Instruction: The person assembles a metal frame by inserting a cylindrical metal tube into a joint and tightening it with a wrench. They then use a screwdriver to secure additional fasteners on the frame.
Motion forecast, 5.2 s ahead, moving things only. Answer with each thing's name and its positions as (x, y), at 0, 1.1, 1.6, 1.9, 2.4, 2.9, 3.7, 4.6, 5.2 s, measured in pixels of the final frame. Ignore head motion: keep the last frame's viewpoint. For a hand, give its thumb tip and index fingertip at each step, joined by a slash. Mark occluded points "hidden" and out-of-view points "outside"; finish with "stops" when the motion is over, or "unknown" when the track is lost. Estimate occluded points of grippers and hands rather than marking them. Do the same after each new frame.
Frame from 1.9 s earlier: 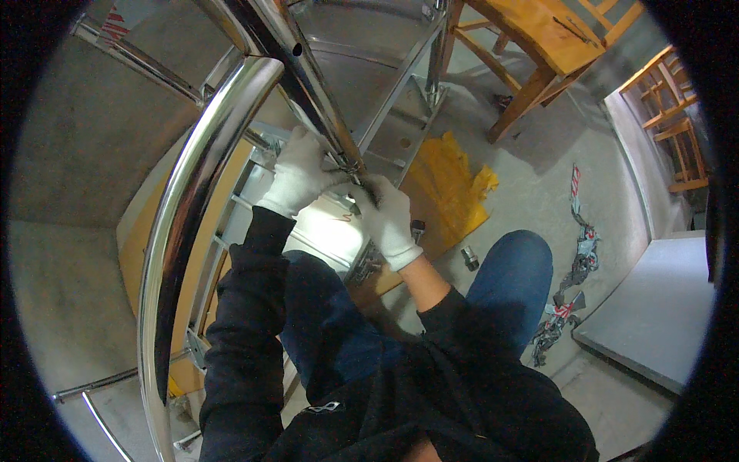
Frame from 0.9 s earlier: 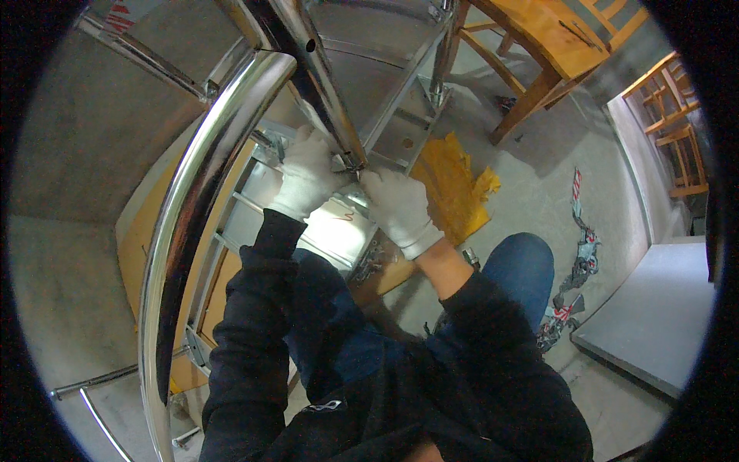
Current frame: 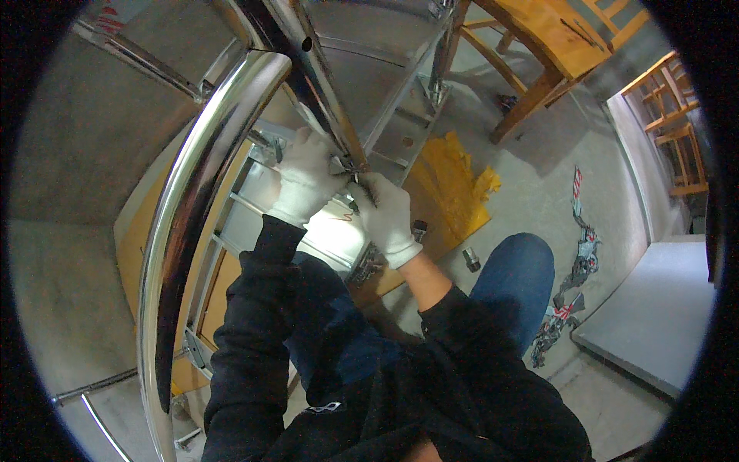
small dark metal wrench: (361, 186) (415, 207) (395, 188) (395, 186) (391, 185) (392, 187) (394, 191) hidden hidden
left hand: (348, 172)/(340, 155) (363, 177)/(345, 151) (372, 167)/(351, 154) (364, 168)/(333, 136) (367, 169)/(344, 141) (372, 167)/(349, 151) (368, 171)/(342, 144) (369, 169)/(338, 141) (374, 170)/(349, 153)
right hand: (354, 188)/(357, 181) (409, 206)/(413, 206) (393, 190)/(399, 186) (392, 186)/(397, 184) (394, 185)/(395, 184) (390, 185)/(391, 185) (389, 191)/(394, 191) (395, 178)/(394, 178) (392, 181)/(394, 180)

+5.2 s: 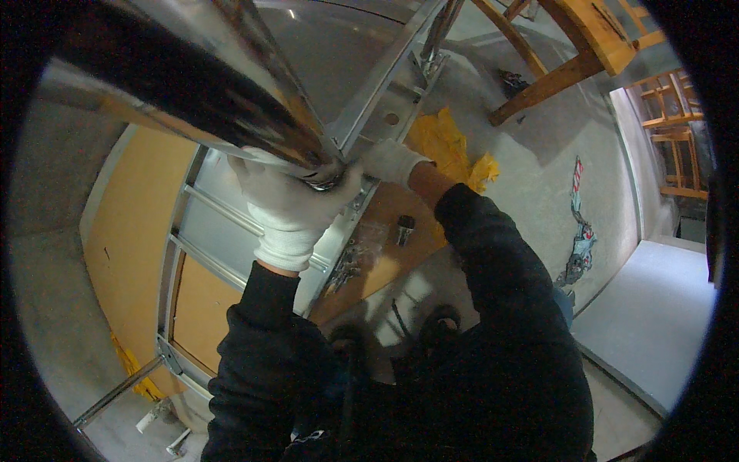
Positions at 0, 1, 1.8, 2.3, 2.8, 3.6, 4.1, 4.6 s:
left hand: (355, 169)/(318, 146) (354, 171)/(314, 130) (352, 167)/(314, 140) (351, 166)/(298, 117) (352, 169)/(304, 121) (356, 171)/(307, 124) (362, 168)/(328, 154) (344, 170)/(309, 152)
right hand: (373, 167)/(375, 165) (372, 169)/(374, 168) (377, 176)/(382, 174) (387, 170)/(386, 167) (375, 168)/(373, 165) (378, 168)/(376, 163) (369, 179)/(372, 177) (362, 184)/(363, 182)

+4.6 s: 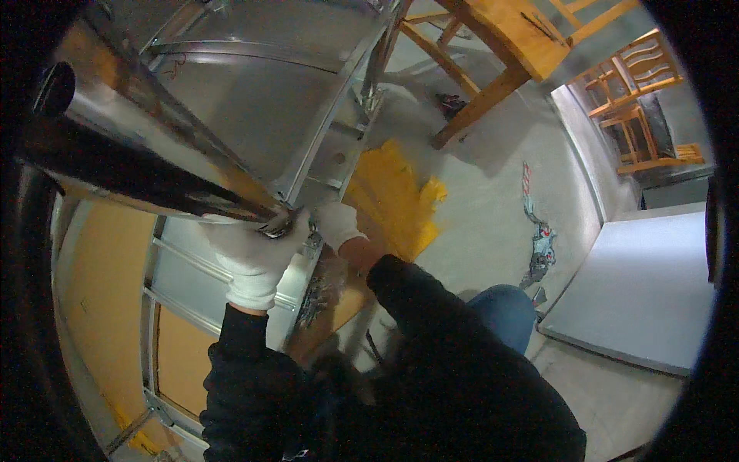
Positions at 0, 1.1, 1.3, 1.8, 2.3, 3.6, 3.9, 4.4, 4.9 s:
small dark metal wrench: hidden (332, 210) (337, 206) (350, 194) (342, 196) (340, 196) (339, 197) (354, 195) (343, 200)
left hand: (301, 213)/(269, 201) (307, 213)/(263, 180) (309, 213)/(260, 176) (310, 212)/(261, 174) (308, 214)/(259, 177) (312, 213)/(263, 175) (312, 213)/(266, 178) (326, 207)/(275, 166) (313, 206)/(260, 166)
right hand: (323, 221)/(324, 219) (325, 215)/(326, 210) (329, 219)/(332, 216) (341, 204)/(349, 197) (330, 202)/(336, 202) (328, 199)/(338, 201) (329, 199)/(338, 199) (342, 203)/(347, 199) (341, 204)/(344, 202)

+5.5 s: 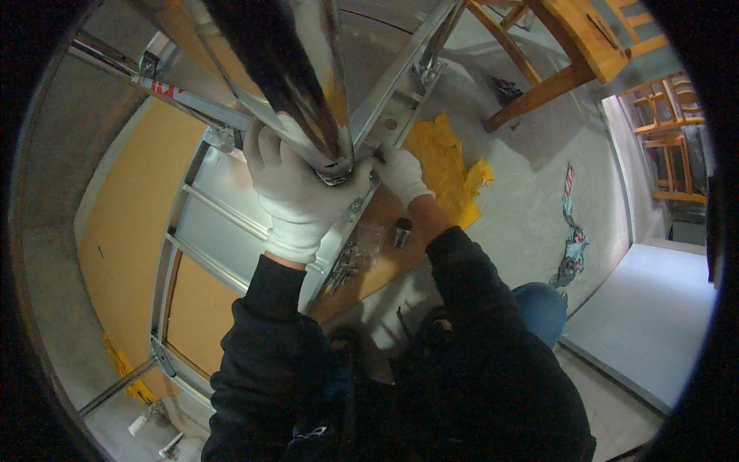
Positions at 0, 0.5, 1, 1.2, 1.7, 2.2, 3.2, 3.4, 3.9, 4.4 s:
small dark metal wrench: (378, 157) (378, 172) (375, 173) (374, 173) (372, 175) (378, 163) (375, 159) (375, 159) hidden hidden
right hand: (373, 162)/(381, 157) (374, 176)/(378, 173) (370, 178)/(371, 178) (374, 173)/(371, 171) (364, 176)/(369, 179) (375, 170)/(377, 164) (375, 170)/(379, 163) (377, 171)/(375, 169) (370, 174)/(372, 169) (380, 168)/(379, 165)

